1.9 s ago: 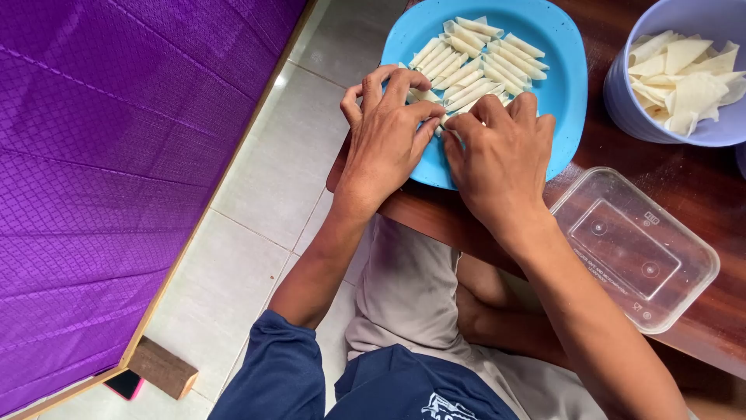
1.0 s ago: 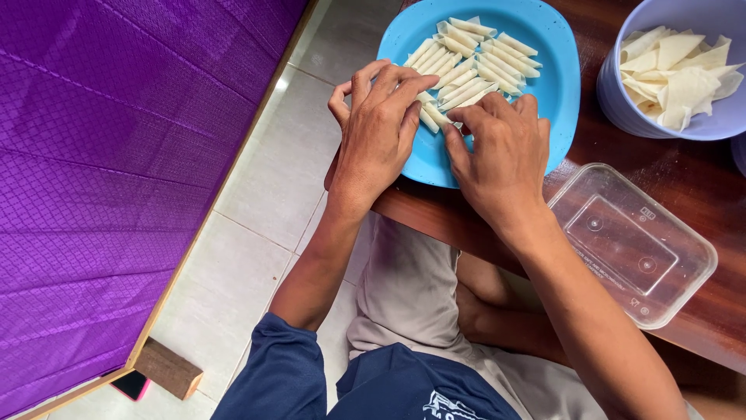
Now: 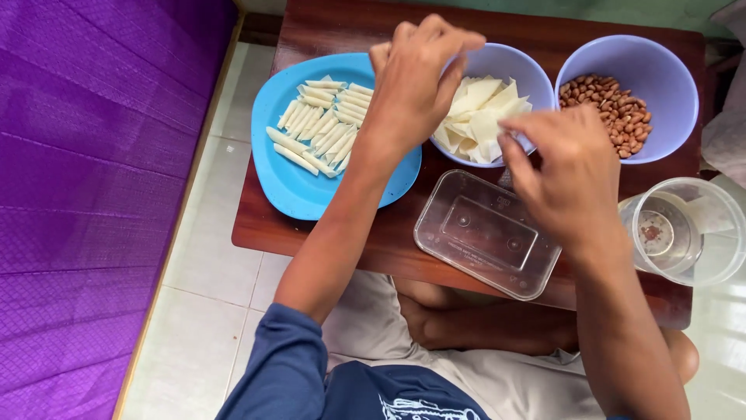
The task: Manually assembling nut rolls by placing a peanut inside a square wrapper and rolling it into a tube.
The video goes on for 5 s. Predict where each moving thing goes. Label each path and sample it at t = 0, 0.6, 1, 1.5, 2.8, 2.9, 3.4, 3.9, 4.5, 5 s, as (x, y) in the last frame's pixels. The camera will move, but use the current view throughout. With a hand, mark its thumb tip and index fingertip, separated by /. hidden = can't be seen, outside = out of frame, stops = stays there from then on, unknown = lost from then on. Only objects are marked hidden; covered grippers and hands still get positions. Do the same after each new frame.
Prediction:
thin white pastry wrapper: hidden hidden hidden (514, 108) (506, 79) (515, 78) (507, 83) (501, 81) (518, 75) (515, 77)
left hand: (462, 63)/(479, 44) (465, 90)/(489, 73) (466, 112)/(475, 93) (473, 112)/(486, 77) (486, 78)/(501, 69) (493, 82)/(506, 73) (487, 76)/(500, 49) (497, 87)/(504, 65) (502, 80)/(499, 50) (497, 77)/(502, 70)
right hand: (506, 138)/(503, 124) (541, 86)/(526, 61) (513, 109)/(505, 91) (539, 95)/(528, 69) (529, 82)/(524, 78) (553, 62)/(531, 72) (547, 71)/(542, 57) (506, 95)/(510, 82) (543, 76)/(541, 78) (534, 71)/(534, 72)

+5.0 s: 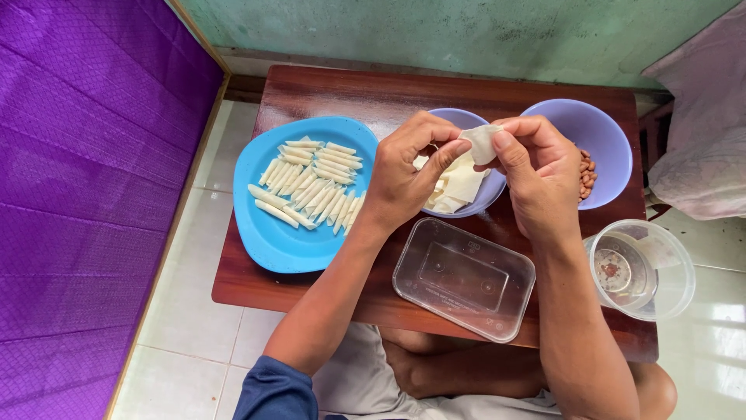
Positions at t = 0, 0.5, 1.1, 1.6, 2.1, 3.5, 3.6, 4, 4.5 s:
thin white pastry wrapper: (481, 142) (478, 141) (478, 142) (472, 152) (495, 170) (494, 267) (494, 267) (486, 259) (478, 262)
clear rectangular plastic lid: (464, 279) (464, 279) (464, 279) (464, 279) (464, 279) (464, 279) (464, 279) (486, 270) (485, 265)
left hand: (466, 142)/(469, 136) (462, 141)/(464, 137) (461, 146)/(465, 142) (462, 151)/(466, 129) (448, 158)/(449, 133) (461, 194)/(463, 182) (455, 192)/(457, 180) (414, 232)/(415, 215) (449, 282)/(451, 255)
right hand: (498, 134)/(498, 134) (495, 133)/(498, 126) (488, 137)/(506, 103) (479, 149)/(510, 96) (522, 161)/(526, 137) (543, 207)/(548, 174) (540, 208)/(546, 178) (484, 275)/(490, 262) (486, 281)/(480, 265)

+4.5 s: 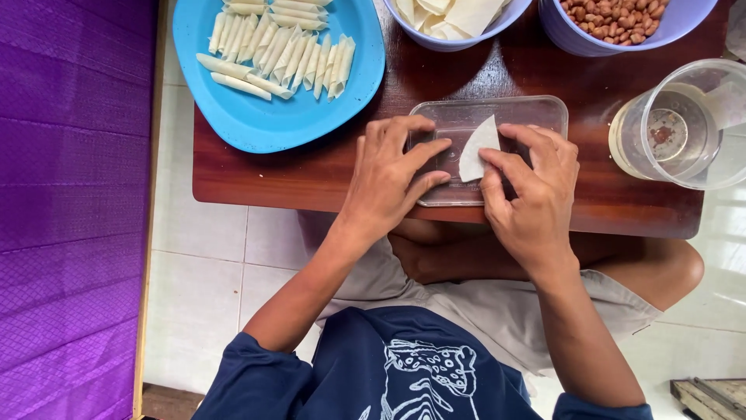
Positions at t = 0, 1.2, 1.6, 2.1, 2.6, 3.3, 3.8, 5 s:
thin white pastry wrapper: (479, 149) (492, 152) (492, 152) (492, 152) (492, 152) (507, 133) (502, 128) (498, 127)
clear rectangular plastic lid: (486, 152) (500, 135) stops
left hand: (444, 176)/(447, 144) (557, 48)/(565, 25) (553, 52)/(561, 32) (557, 48)/(563, 30) (551, 54)/(563, 32) (479, 165)/(484, 157) (491, 158)/(489, 158) (486, 156)/(489, 148)
right hand: (488, 172)/(482, 153) outside outside outside outside (504, 163)/(498, 158) (499, 155)/(496, 150) (494, 155)/(494, 151)

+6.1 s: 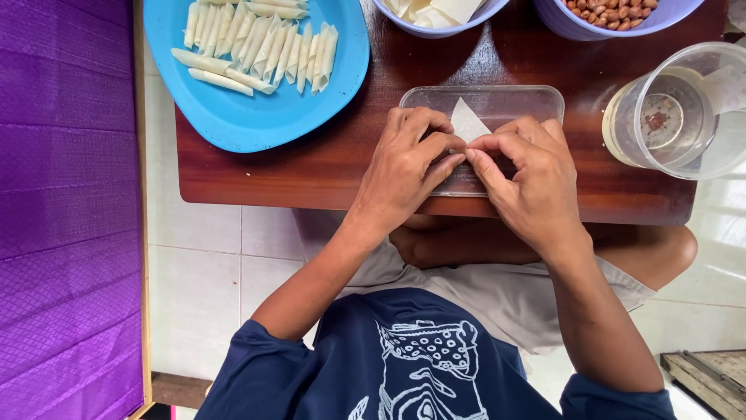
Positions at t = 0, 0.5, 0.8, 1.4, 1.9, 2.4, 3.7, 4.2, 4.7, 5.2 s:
thin white pastry wrapper: (469, 124) (466, 123) (462, 122) (455, 120) (449, 118) (444, 118) (448, 118) (487, 112) (496, 127) (490, 127)
left hand: (461, 155)/(460, 149) (460, 152)/(457, 145) (458, 149)/(453, 148) (451, 149)/(452, 138) (447, 143)/(445, 136) (442, 141)/(440, 133) (437, 125)/(437, 109) (487, 134)/(478, 108) (498, 140)/(484, 111) (488, 137)/(491, 119)
right hand: (468, 149)/(472, 148) (472, 147)/(471, 147) (470, 144)/(472, 142) (467, 139)/(466, 132) (466, 137)/(460, 130) (465, 131)/(457, 128) (456, 120)/(455, 112) (491, 116)/(485, 114) (498, 128)/(482, 135) (495, 126)/(503, 118)

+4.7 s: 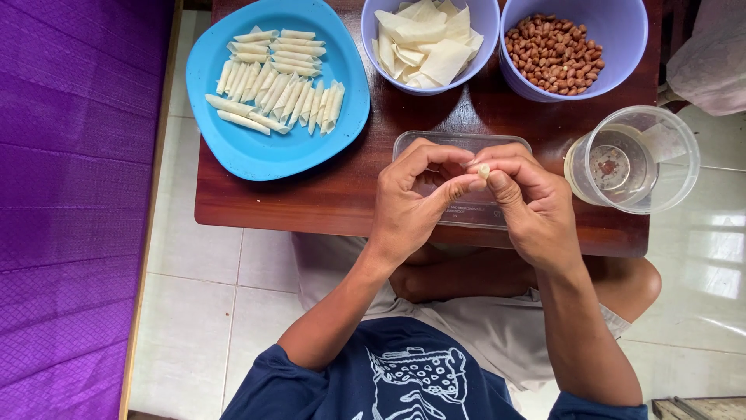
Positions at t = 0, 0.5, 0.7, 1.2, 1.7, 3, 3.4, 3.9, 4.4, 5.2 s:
thin white pastry wrapper: (483, 170) (479, 170) (473, 166) (444, 196) (408, 215) (409, 187) (283, 100) (309, 79) (307, 78) (320, 85)
left hand: (484, 181)/(473, 157) (476, 178)/(478, 164) (477, 175)/(474, 162) (460, 216)/(463, 186) (437, 229)/(433, 210) (427, 196)/(430, 196) (281, 151)/(287, 149) (317, 70)/(324, 62) (322, 77)/(325, 65) (323, 77)/(325, 67)
right hand: (484, 171)/(471, 177) (481, 169)/(488, 163) (479, 174)/(477, 164) (465, 204)/(456, 194) (444, 219)/(428, 210) (440, 176)/(427, 177) (339, 90)/(337, 87) (358, 65)/(365, 69) (350, 62)/(356, 69) (362, 55)/(358, 57)

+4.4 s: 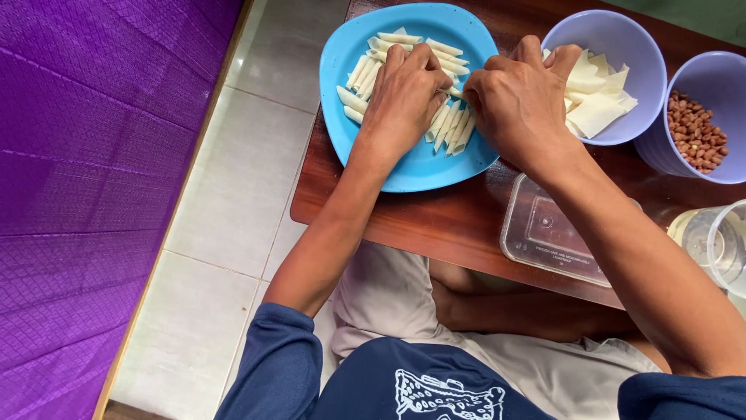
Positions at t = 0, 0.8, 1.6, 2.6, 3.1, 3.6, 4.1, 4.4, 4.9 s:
thin white pastry wrapper: (456, 92) (463, 101) hidden hidden hidden hidden (492, 66) stops
thin white pastry wrapper: hidden hidden hidden hidden (606, 100) (622, 66) (639, 74) (635, 67) (637, 78)
left hand: (441, 94)/(447, 83) (441, 94)/(446, 85) (567, 51)/(589, 40) (581, 47)/(591, 20) (582, 40)/(590, 22) (622, 59)/(620, 38) (639, 60)/(631, 72) (645, 42)/(670, 29) (651, 59)/(690, 2)
right hand: (473, 86)/(476, 93) (485, 82)/(478, 83) (601, 111)/(607, 84) (636, 113)/(635, 65) (621, 120)/(603, 97) (643, 65)/(626, 55) (656, 64)/(660, 36) (636, 71)/(642, 57) (665, 57)/(643, 58)

